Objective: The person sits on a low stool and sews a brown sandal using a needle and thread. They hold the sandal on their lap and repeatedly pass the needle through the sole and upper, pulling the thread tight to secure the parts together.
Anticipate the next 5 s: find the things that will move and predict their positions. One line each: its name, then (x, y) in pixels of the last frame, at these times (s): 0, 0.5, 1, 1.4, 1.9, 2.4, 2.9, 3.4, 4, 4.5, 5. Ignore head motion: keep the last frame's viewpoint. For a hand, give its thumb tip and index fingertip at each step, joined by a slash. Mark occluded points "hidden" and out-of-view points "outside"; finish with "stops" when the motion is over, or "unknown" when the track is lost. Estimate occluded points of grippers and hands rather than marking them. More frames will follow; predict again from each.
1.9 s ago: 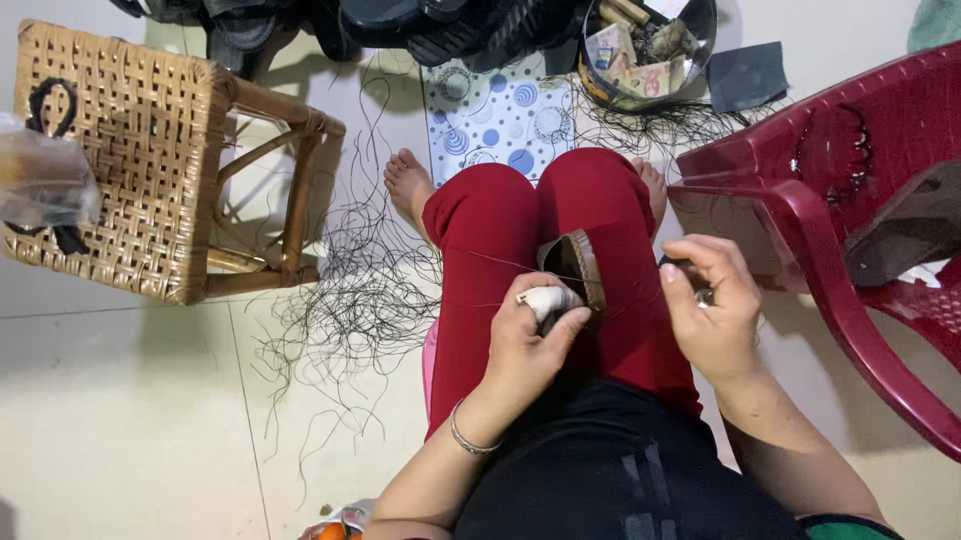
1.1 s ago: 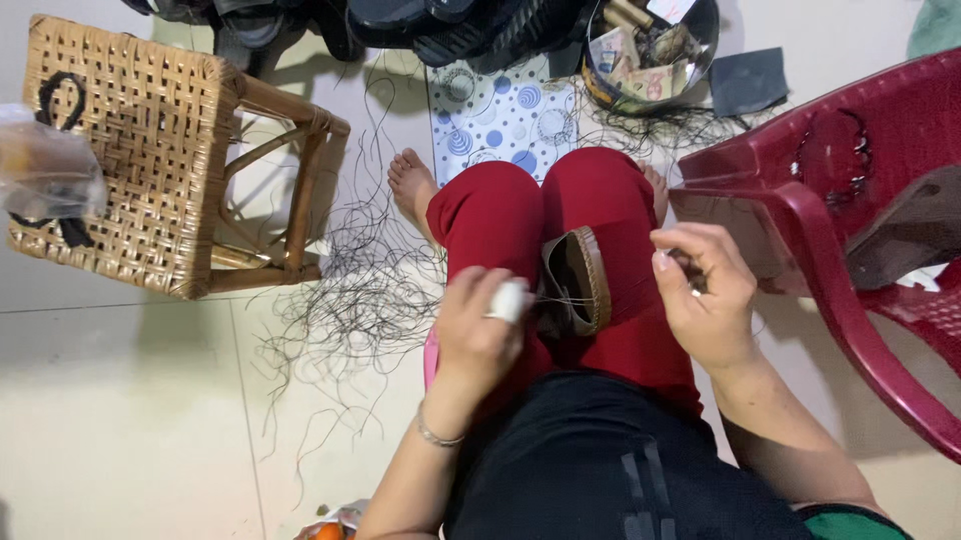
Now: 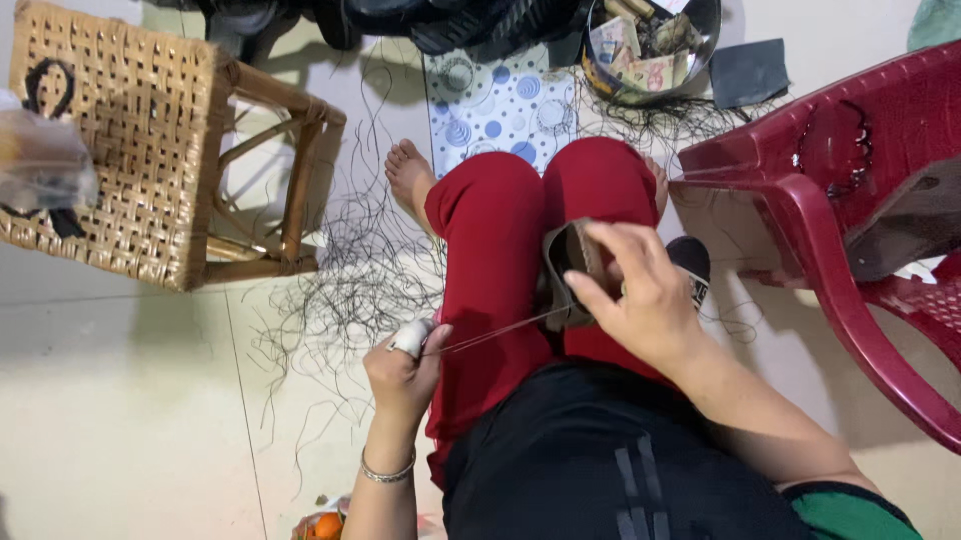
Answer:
brown sandal: (571, 276) (658, 283) (649, 305) (644, 305) (639, 305) (637, 280) (611, 284) (588, 260) (590, 239) (599, 228) (591, 207)
sewing thread: (495, 332) (629, 400) (582, 414) (510, 361) (510, 358) (500, 353) (469, 310) (452, 266) (560, 200) (597, 200) (617, 187)
left hand: (448, 327)/(436, 331) (525, 502)/(522, 492) (496, 502)/(496, 481) (406, 421)/(432, 429) (400, 412)/(425, 418) (391, 415)/(414, 420) (336, 386)/(360, 390) (246, 336)/(275, 331) (564, 243)/(556, 236) (591, 207)/(578, 204) (590, 214)/(552, 172)
right hand: (572, 273)/(592, 229) (779, 217)/(781, 177) (733, 212)/(720, 181) (721, 211)/(708, 181) (720, 210)/(706, 180) (728, 202)/(717, 168) (638, 207)/(633, 180) (610, 231)/(605, 218) (618, 220)/(614, 200) (616, 210)/(604, 193) (669, 181)/(662, 179)

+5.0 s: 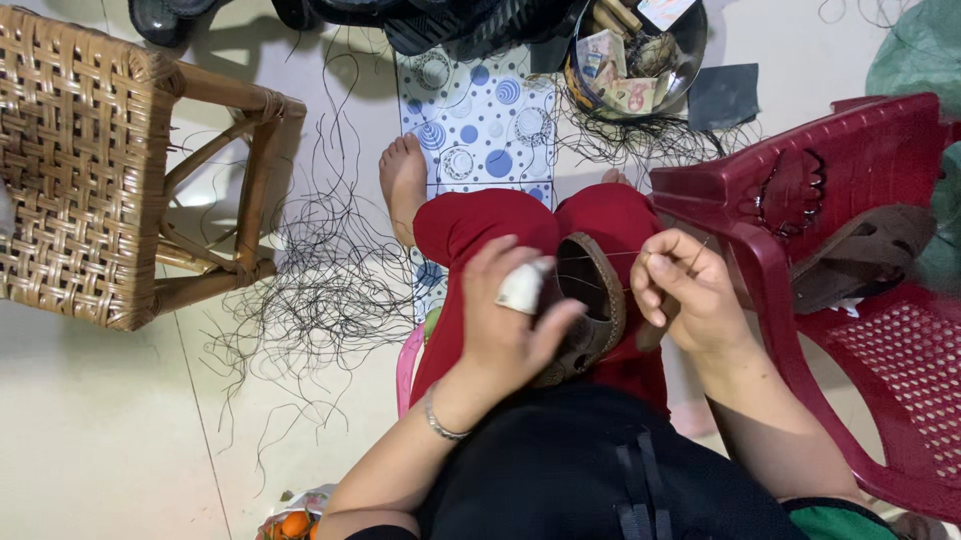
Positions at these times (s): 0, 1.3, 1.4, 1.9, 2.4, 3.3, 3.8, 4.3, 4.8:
brown sandal: (586, 307) (602, 302) (600, 310) (606, 316) (601, 290) (589, 315) (590, 294) (602, 316) (581, 322)
wooden-handled sewing awl: hidden (695, 291) (679, 319) (649, 331) (642, 335) (647, 341) (662, 332) hidden hidden
sewing thread: (604, 258) (498, 272) (631, 268) (506, 281) (508, 281) (604, 295) (571, 313) (488, 294) (576, 307)
left hand: (581, 305)/(547, 261) (625, 291)/(593, 304) (618, 299)/(593, 307) (614, 317)/(606, 313) (632, 309)/(609, 310) (557, 298)/(558, 298) (625, 396)/(611, 396) (620, 350)/(604, 256) (514, 289)/(505, 277)
right hand: (655, 261)/(648, 257) (673, 288)/(677, 262) (651, 313)/(647, 294) (637, 299)/(632, 289) (632, 290)/(629, 282) (642, 288)/(638, 280) (616, 314)/(621, 292) (626, 328)/(629, 347) (656, 300)/(686, 259)

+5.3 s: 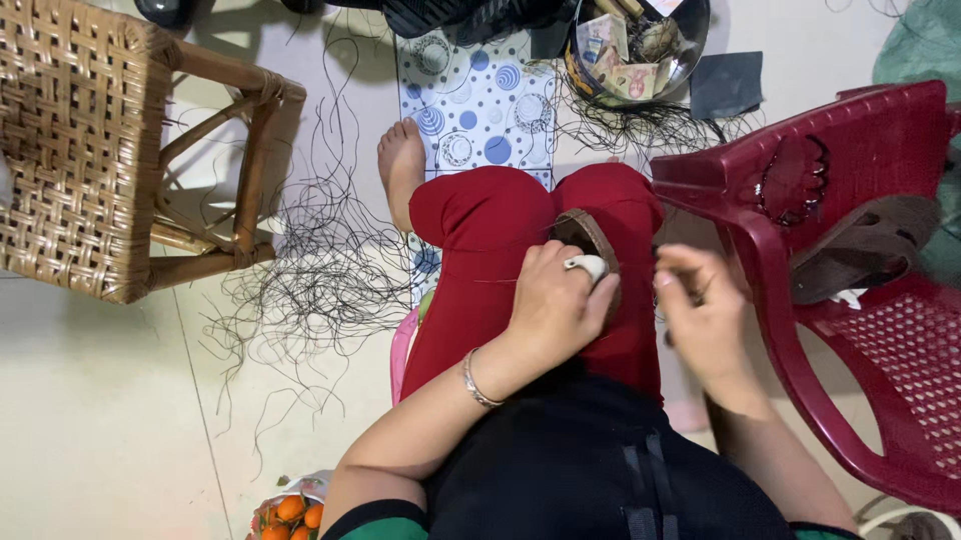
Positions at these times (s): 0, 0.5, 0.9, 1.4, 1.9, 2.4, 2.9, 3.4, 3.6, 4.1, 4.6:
brown sandal: (586, 262) (584, 270) (559, 294) (585, 293) (583, 292) (569, 293) (569, 293) (581, 283) (581, 285) (579, 274) (560, 294)
wooden-handled sewing awl: hidden (634, 323) (634, 321) (633, 320) (631, 318) (632, 319) (633, 315) (633, 310) (634, 309) (634, 300) (697, 300)
sewing thread: (488, 280) (492, 282) (484, 284) (605, 290) (603, 284) (573, 282) (573, 310) (582, 292) (581, 290) (592, 301) (538, 307)
left hand: (615, 279)/(591, 285) (617, 294)/(603, 287) (207, 242)/(205, 253) (583, 292)/(565, 293) (589, 291)/(574, 288) (539, 281)/(516, 298) (557, 329)/(549, 330) (563, 330)/(537, 327) (555, 308)/(534, 311) (590, 330)/(555, 336) (479, 335)/(486, 303)
right hand: (663, 280)/(663, 255) (626, 283)/(625, 266) (627, 279)/(624, 264) (632, 275)/(629, 264) (630, 268)/(625, 260) (629, 267)/(626, 258) (591, 294)/(594, 274) (646, 229)/(641, 231) (648, 226)/(644, 229) (649, 228)/(649, 229) (683, 245)/(712, 174)

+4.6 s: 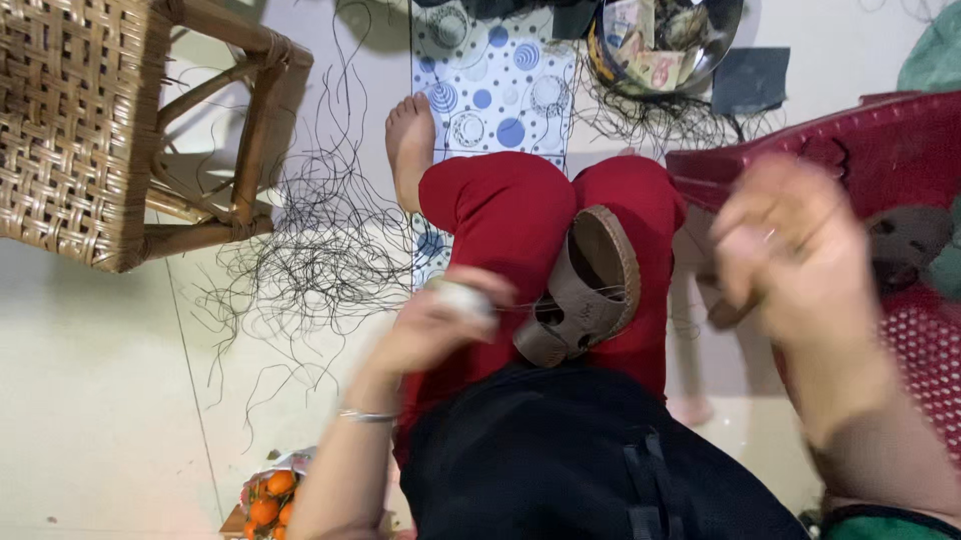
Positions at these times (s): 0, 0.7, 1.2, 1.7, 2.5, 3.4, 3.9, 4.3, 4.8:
brown sandal: (581, 289) (578, 303) (575, 299) (575, 299) (582, 299) (579, 303) (586, 270) (595, 277) (604, 275)
wooden-handled sewing awl: (730, 306) (674, 291) (668, 282) (680, 287) (688, 273) (660, 284) (661, 287) (650, 285) (726, 293)
sewing thread: (563, 303) (569, 292) (569, 292) (569, 292) (569, 292) (504, 288) (469, 287) (597, 293) (480, 284)
left hand: (494, 327)/(503, 294) (604, 273)/(610, 225) (611, 278)/(602, 235) (612, 275)/(598, 237) (623, 253)/(599, 239) (625, 251)/(600, 239) (608, 306)/(620, 287) (587, 279)/(591, 252) (624, 300)/(633, 219)
right hand: (720, 247)/(758, 174) (672, 312)/(646, 278) (692, 308)/(653, 270) (690, 315)/(647, 283) (697, 298)/(650, 269) (647, 296)/(659, 278) (647, 302)/(655, 274) (638, 295)/(643, 270) (706, 301)/(683, 290)

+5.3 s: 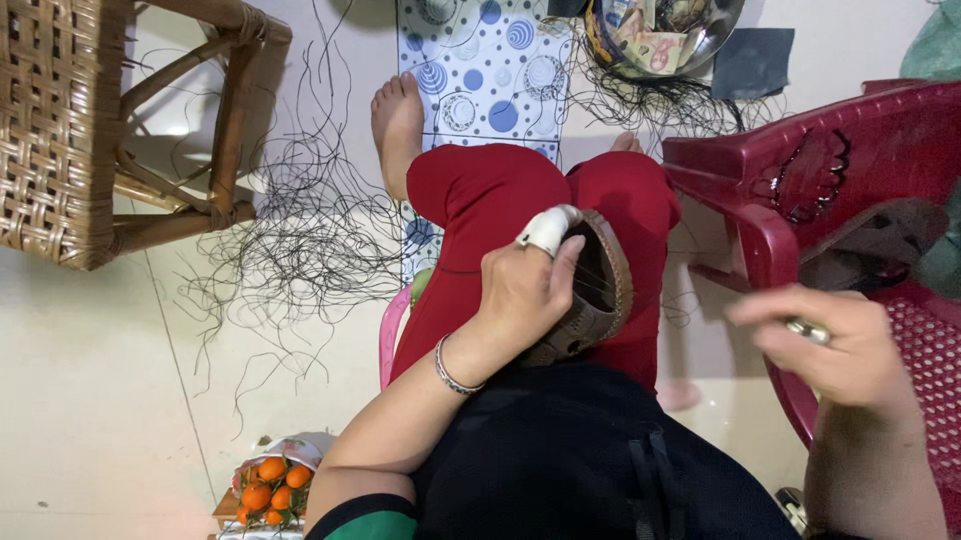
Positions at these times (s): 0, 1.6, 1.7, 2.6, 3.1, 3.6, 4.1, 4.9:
brown sandal: (589, 293) (588, 293) (588, 293) (588, 293) (588, 293) (568, 293) (564, 297) (589, 267)
wooden-handled sewing awl: (799, 328) hidden hidden (728, 285) (676, 288) (693, 274) (652, 275) (649, 286)
sewing thread: (601, 285) (639, 304) (646, 301) (647, 289) (535, 294) (605, 288) (605, 288) (481, 279)
left hand: (575, 241)/(573, 215) (527, 354)/(502, 363) (541, 331)/(537, 331) (584, 321)/(585, 279) (480, 227)/(474, 207) (624, 265)/(601, 238) (628, 262)/(601, 236) (600, 348)/(566, 347)
right hand: (755, 337)/(736, 313) outside/(947, 178) (845, 208)/(838, 212) (689, 291)/(681, 248) (685, 312)/(639, 285) (714, 304)/(653, 268) (659, 287)/(655, 268) (652, 302)/(654, 271)

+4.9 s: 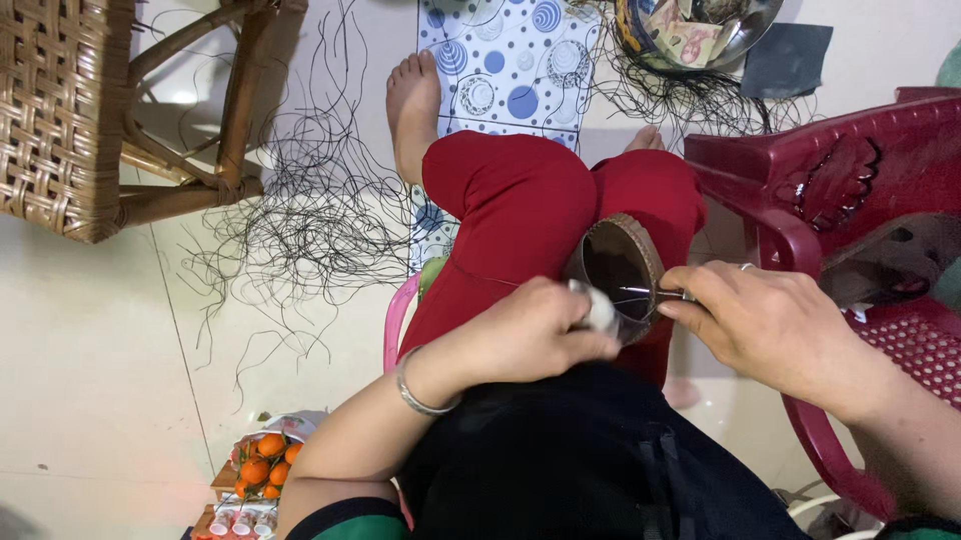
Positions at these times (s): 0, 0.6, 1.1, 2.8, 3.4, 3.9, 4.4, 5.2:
brown sandal: (617, 278) (629, 280) (611, 298) (602, 290) (602, 290) (602, 290) (589, 306) (594, 301)
wooden-handled sewing awl: (670, 294) (657, 297) (724, 286) hidden (720, 301) (749, 268) (715, 285) (702, 270)
sewing thread: (495, 278) (500, 280) (627, 307) (697, 302) (570, 233) (494, 274) (598, 288) (598, 288)
left hand: (617, 358)/(582, 353) (628, 309)/(630, 278) (600, 292)/(609, 232) (559, 249)/(602, 246) (454, 114)/(452, 107) (317, 233)/(304, 256) (621, 270)/(637, 230) (650, 263)/(626, 240)
right hand: (672, 311)/(676, 279) (679, 303)/(674, 291) (788, 330)/(731, 296) (811, 228)/(801, 206) (725, 229)/(719, 258) (755, 301)/(732, 240) (719, 317)/(672, 282) (726, 287)/(679, 270)

